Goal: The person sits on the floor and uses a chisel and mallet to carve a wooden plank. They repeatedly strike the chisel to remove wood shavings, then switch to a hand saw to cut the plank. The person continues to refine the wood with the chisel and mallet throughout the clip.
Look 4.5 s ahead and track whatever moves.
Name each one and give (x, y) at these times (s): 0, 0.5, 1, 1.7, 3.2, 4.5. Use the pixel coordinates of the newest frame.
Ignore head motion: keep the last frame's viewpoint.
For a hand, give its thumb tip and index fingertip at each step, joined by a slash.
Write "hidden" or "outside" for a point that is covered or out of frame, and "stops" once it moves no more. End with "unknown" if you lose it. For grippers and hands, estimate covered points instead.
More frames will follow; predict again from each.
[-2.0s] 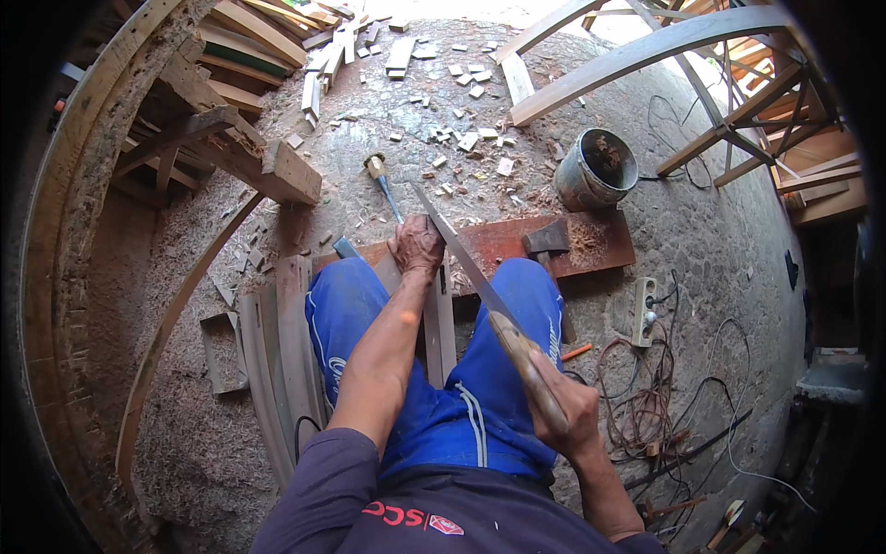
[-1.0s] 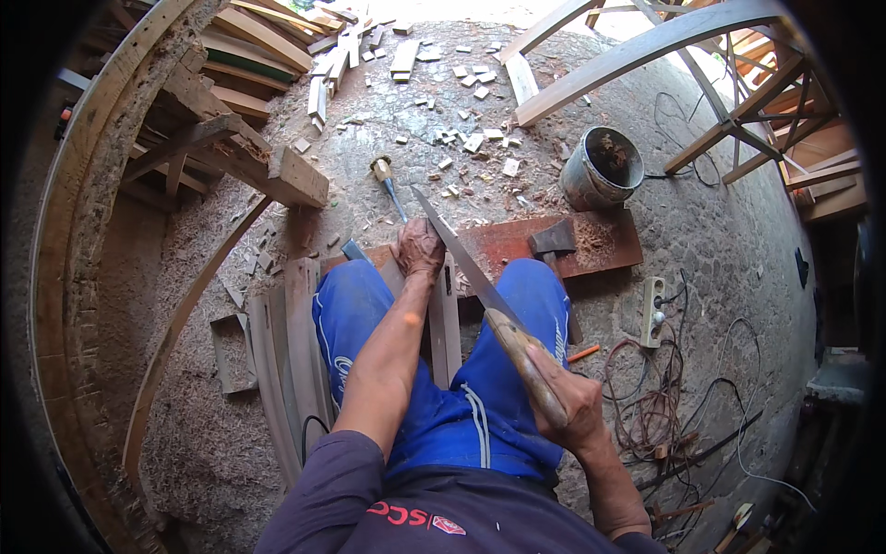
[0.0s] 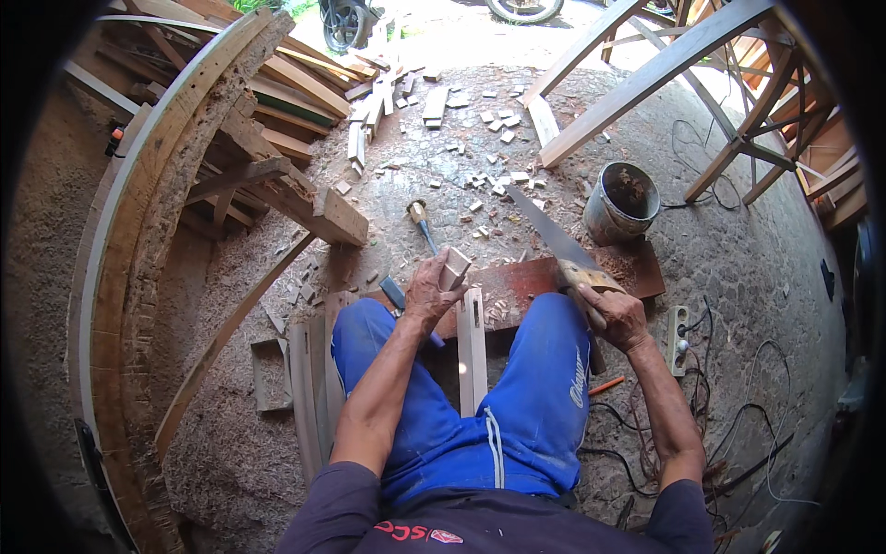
hand saw with wooden handle: (561, 244) (585, 249) (591, 254) stops
hatchet with wooden handle: (560, 283) (560, 283) (560, 283) (571, 292) (472, 271) (457, 283)
short wooden plank with tenon ends: (451, 274) (419, 312) (440, 302) (402, 282) (447, 273) hidden
left hand: (463, 291)/(444, 248) (377, 243)/(413, 241) (417, 269)/(443, 260) (402, 284)/(389, 257) (472, 277)/(459, 250) (474, 277)/(466, 262)
right hand: (591, 307)/(579, 286) (624, 318)/(610, 293) (462, 326)/(446, 324) (578, 321)/(582, 301) (503, 291)/(491, 245) (504, 289)/(496, 274)

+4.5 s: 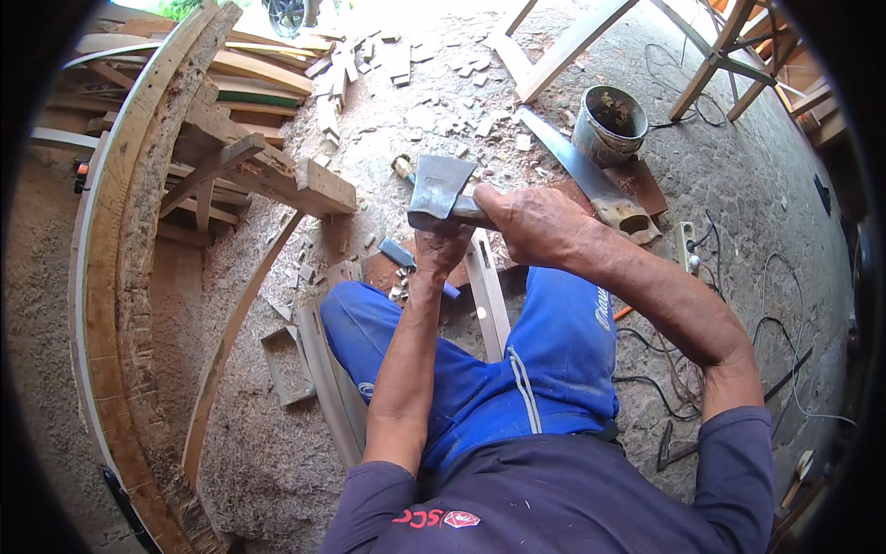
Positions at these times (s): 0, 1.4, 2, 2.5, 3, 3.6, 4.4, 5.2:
hatchet with wooden handle: (471, 209) (472, 149) (480, 211) (472, 216) (526, 194) (471, 199) (511, 193) (530, 198)
short wooden plank with tenon ends: hidden (448, 214) hidden hidden (452, 207) (448, 222) (469, 238) (487, 316)
left hand: (475, 217)/(465, 203) (471, 230)/(450, 203) (477, 232)/(467, 219) (475, 230)/(466, 217) (462, 185)/(451, 173) (446, 192)/(447, 186) (495, 257)/(445, 249) (511, 314)/(482, 302)
right hand: (513, 218)/(502, 203) (485, 187)/(487, 154) (520, 217)/(509, 198) (511, 230)/(504, 208) (511, 208)/(514, 183) (486, 187)/(483, 183) (520, 205)/(522, 190) (492, 233)/(498, 229)

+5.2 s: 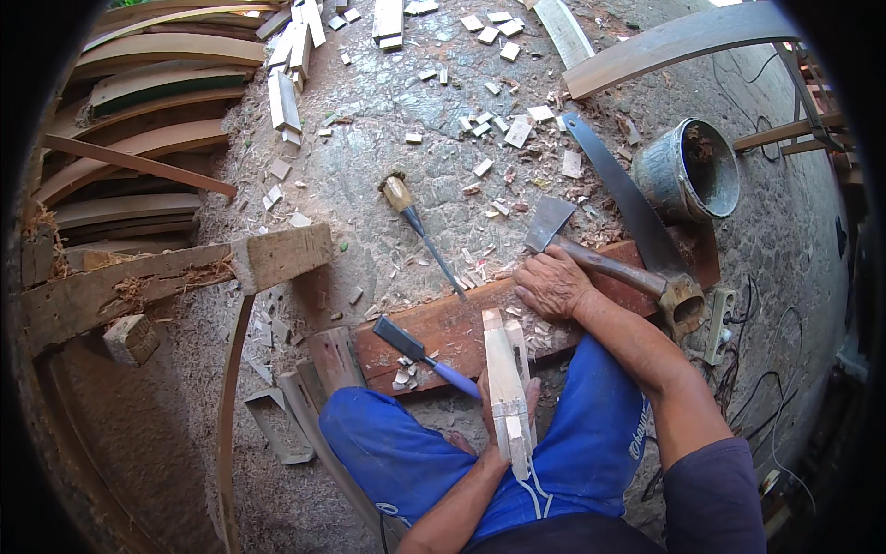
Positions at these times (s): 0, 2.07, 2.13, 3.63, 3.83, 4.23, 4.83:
short wooden plank with tenon ends: (505, 388) (490, 378) (489, 378) (490, 382) (490, 383) (488, 384) (476, 357)
left hand: (533, 388)/(499, 369) (505, 386)/(489, 374) (505, 387)/(489, 377) (500, 380)/(498, 380) (502, 381)/(499, 383) (503, 386)/(495, 375) (502, 373)/(487, 362)
right hand: (520, 291)/(527, 283) (519, 288)/(522, 278) (519, 288)/(522, 279) (519, 284)/(525, 276) (519, 284)/(525, 276) (520, 284)/(524, 276) (547, 248)/(553, 230)

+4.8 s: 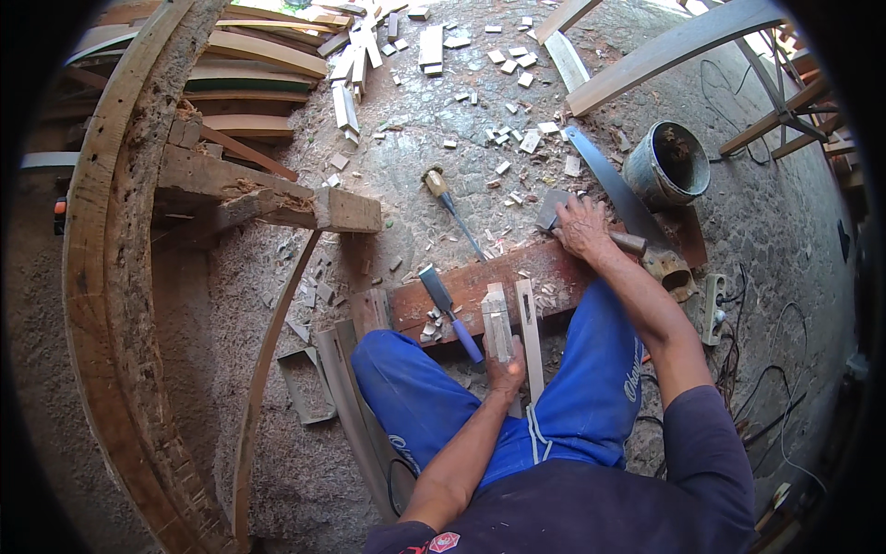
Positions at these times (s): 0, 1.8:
hatchet with wooden handle: (581, 229) (564, 399)
left hand: (518, 341)/(506, 333) (485, 266)/(514, 321)
right hand: (560, 232)/(566, 218) (552, 384)/(552, 373)

